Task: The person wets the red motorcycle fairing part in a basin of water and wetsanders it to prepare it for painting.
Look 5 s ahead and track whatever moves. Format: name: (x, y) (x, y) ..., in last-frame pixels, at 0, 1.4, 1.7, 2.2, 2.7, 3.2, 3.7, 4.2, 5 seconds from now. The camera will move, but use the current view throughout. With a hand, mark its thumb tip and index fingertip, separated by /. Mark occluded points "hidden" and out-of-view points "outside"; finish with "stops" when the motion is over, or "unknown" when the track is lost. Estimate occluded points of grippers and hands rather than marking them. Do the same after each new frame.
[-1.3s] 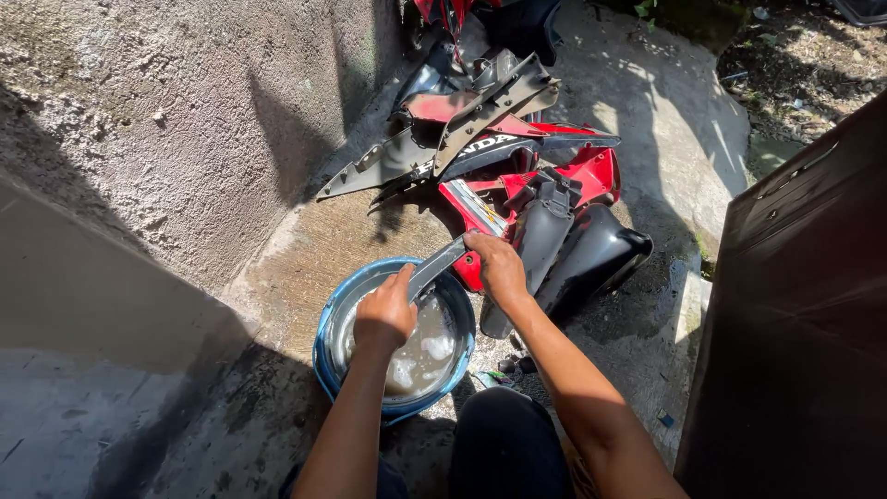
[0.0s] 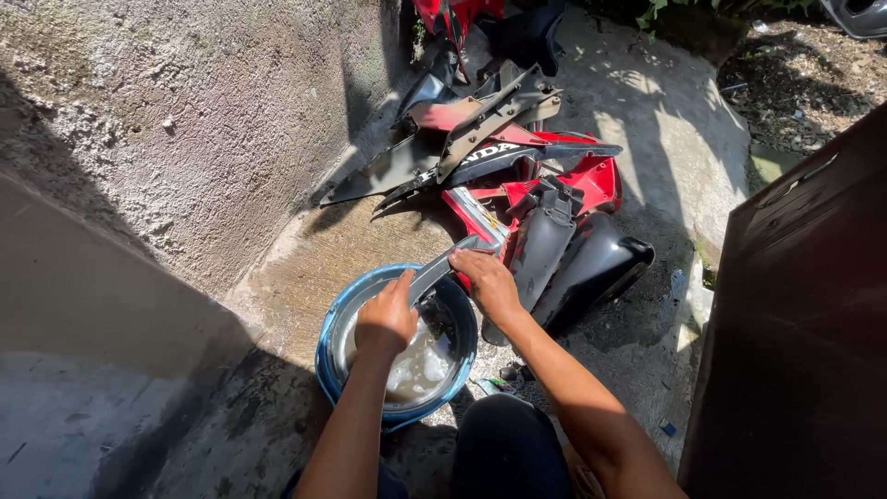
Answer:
right hand: (466, 268)/(448, 259) (462, 263)/(448, 255) (466, 260)/(457, 248) (453, 266)/(436, 259) (458, 263)/(441, 255) (476, 249)/(466, 240) (459, 268)/(441, 260) (425, 285)/(403, 279) (458, 262)/(442, 251)

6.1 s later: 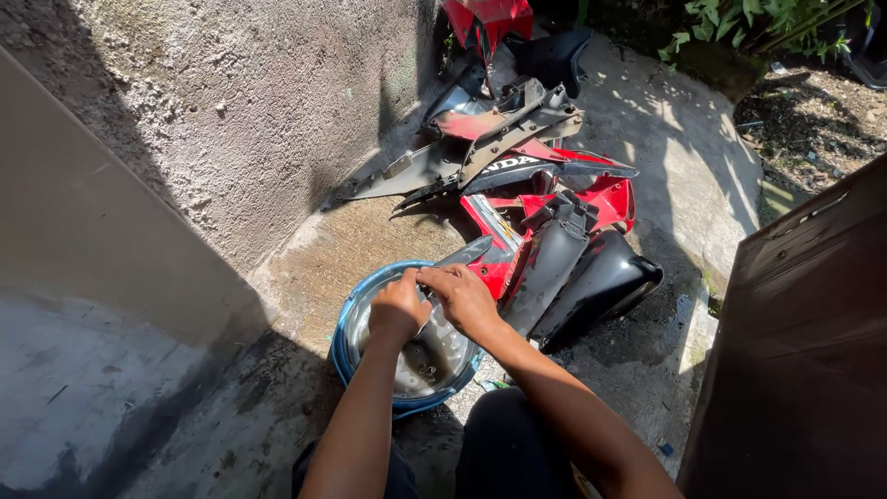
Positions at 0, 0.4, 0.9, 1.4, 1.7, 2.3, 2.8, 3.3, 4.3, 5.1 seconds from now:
gray curved motorcycle part: (435, 270) (413, 284) (421, 282) (417, 272) (416, 289) (429, 291) (420, 292) (419, 299) (426, 291) (445, 298)
small reddish-brown sandpaper piece: hidden hidden hidden hidden hidden hidden (449, 297) (451, 295) (455, 293) (491, 280)
left hand: (424, 303)/(415, 280) (410, 326)/(405, 323) (425, 305)/(414, 296) (410, 294)/(405, 296) (423, 305)/(410, 295) (427, 312)/(422, 290) (422, 312)/(410, 302) (426, 315)/(413, 304) (426, 309)/(415, 295) (441, 315)/(434, 295)
right hand: (433, 286)/(416, 278) (462, 257)/(449, 244) (447, 286)/(426, 275) (426, 301)/(405, 294) (469, 274)/(466, 265) (470, 282)/(458, 271) (458, 286)/(441, 277) (448, 302)/(431, 297) (468, 280)/(453, 269) (490, 284)/(487, 273)

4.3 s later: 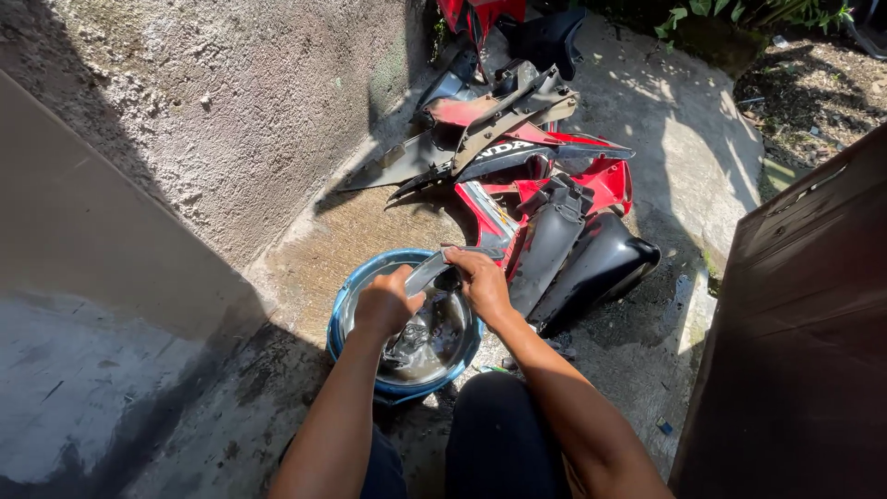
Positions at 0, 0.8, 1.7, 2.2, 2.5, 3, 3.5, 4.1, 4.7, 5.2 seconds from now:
gray curved motorcycle part: (420, 277) (439, 283) (445, 294) (447, 305) (447, 305) (446, 303) (445, 298) stops
small reddish-brown sandpaper piece: (449, 279) (486, 265) (484, 274) (459, 287) hidden hidden hidden (457, 291) (467, 283) hidden
left hand: (420, 296)/(409, 282) (435, 301)/(428, 281) (452, 305)/(444, 296) (449, 319)/(444, 303) (445, 312)/(439, 310) (445, 307)/(440, 306) (444, 303)/(441, 307) (449, 303)/(442, 302) (456, 302)/(442, 302) (456, 305)/(442, 302)
right hand: (462, 265)/(446, 255) (485, 269)/(481, 257) (489, 276)/(481, 266) (473, 306)/(463, 295) (464, 304)/(452, 299) (462, 307)/(446, 303) (463, 308)/(445, 303) (470, 301)/(456, 297) (481, 290)/(468, 285) (467, 299)/(456, 291)

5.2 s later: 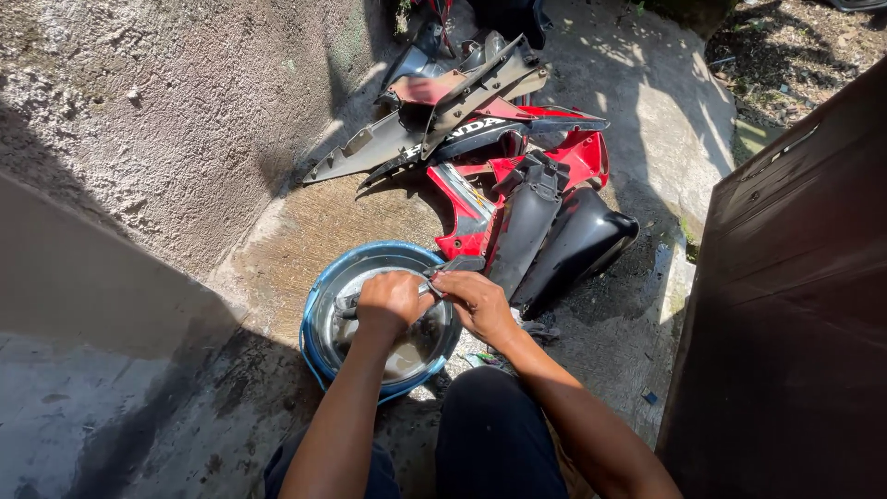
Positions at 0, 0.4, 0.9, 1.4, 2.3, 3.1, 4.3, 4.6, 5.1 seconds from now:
small reddish-brown sandpaper piece: hidden hidden hidden (436, 276) (437, 294) (438, 284) (425, 292) (435, 274) hidden
left hand: (434, 297)/(419, 295) (439, 292)/(419, 295) (441, 292)/(420, 293) (436, 296)/(419, 291) (435, 292)/(429, 247) (420, 288)/(419, 271) (418, 286)/(418, 269) (426, 283)/(419, 268) (415, 269)/(419, 273)
right hand: (445, 290)/(432, 283) (466, 273)/(457, 263) (458, 280)/(447, 274) (446, 293)/(436, 285) (427, 264)/(431, 243) (450, 257)/(455, 259) (428, 300)/(416, 288) (439, 274)/(429, 267) (423, 278)/(414, 277)

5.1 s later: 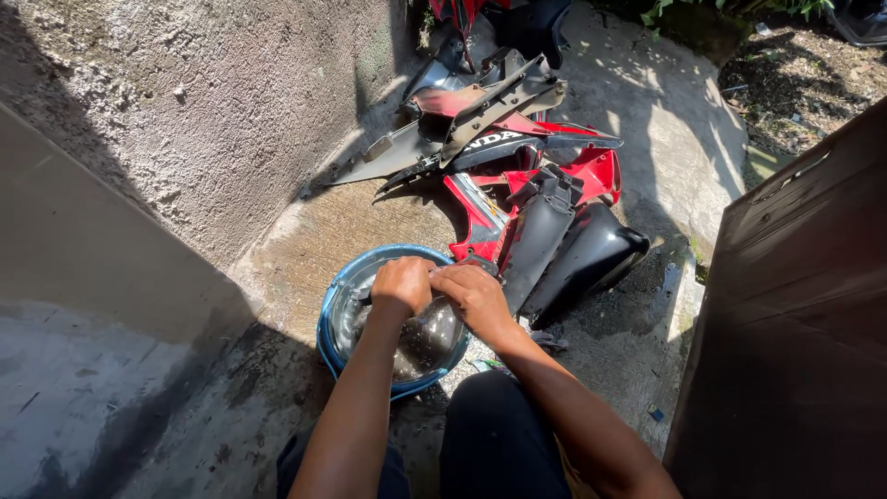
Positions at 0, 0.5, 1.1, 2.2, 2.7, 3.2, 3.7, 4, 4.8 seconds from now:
small reddish-brown sandpaper piece: hidden hidden hidden hidden (470, 269) (468, 269) (492, 265) (471, 271) hidden
left hand: (429, 274)/(433, 279) (429, 285)/(433, 280) (434, 281)/(433, 281) (447, 287)/(432, 284) stops
right hand: (438, 283)/(429, 281) (447, 283)/(435, 279) (446, 289)/(433, 287) (457, 286)/(442, 277) (471, 274)/(467, 266) (473, 273)/(463, 265) (491, 260)/(499, 257) (474, 276)/(468, 266) (472, 276)/(463, 270)

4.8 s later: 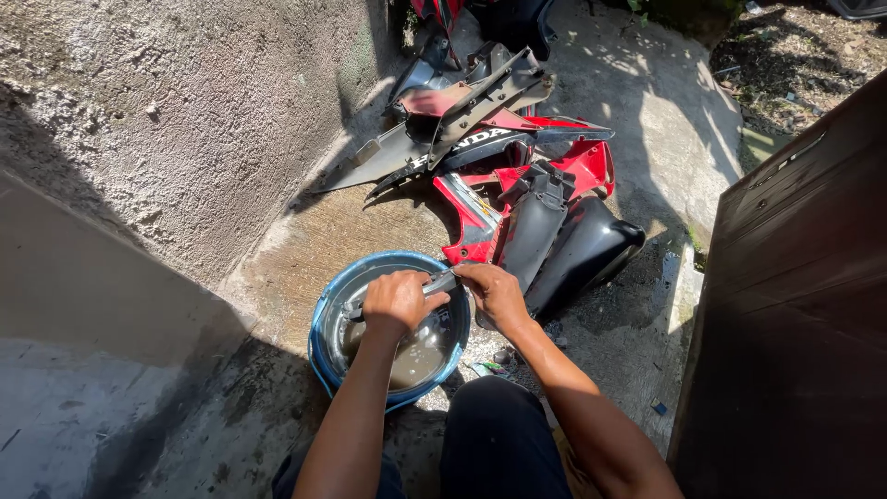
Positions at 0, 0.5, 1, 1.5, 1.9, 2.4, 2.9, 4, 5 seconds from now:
right hand: (464, 278)/(455, 273) (456, 278)/(446, 274) (449, 287)/(439, 283) (452, 283)/(444, 280) (468, 276)/(459, 269) (455, 286)/(447, 281) (469, 276)/(460, 267) (460, 290)/(453, 276) (456, 294)/(443, 279)

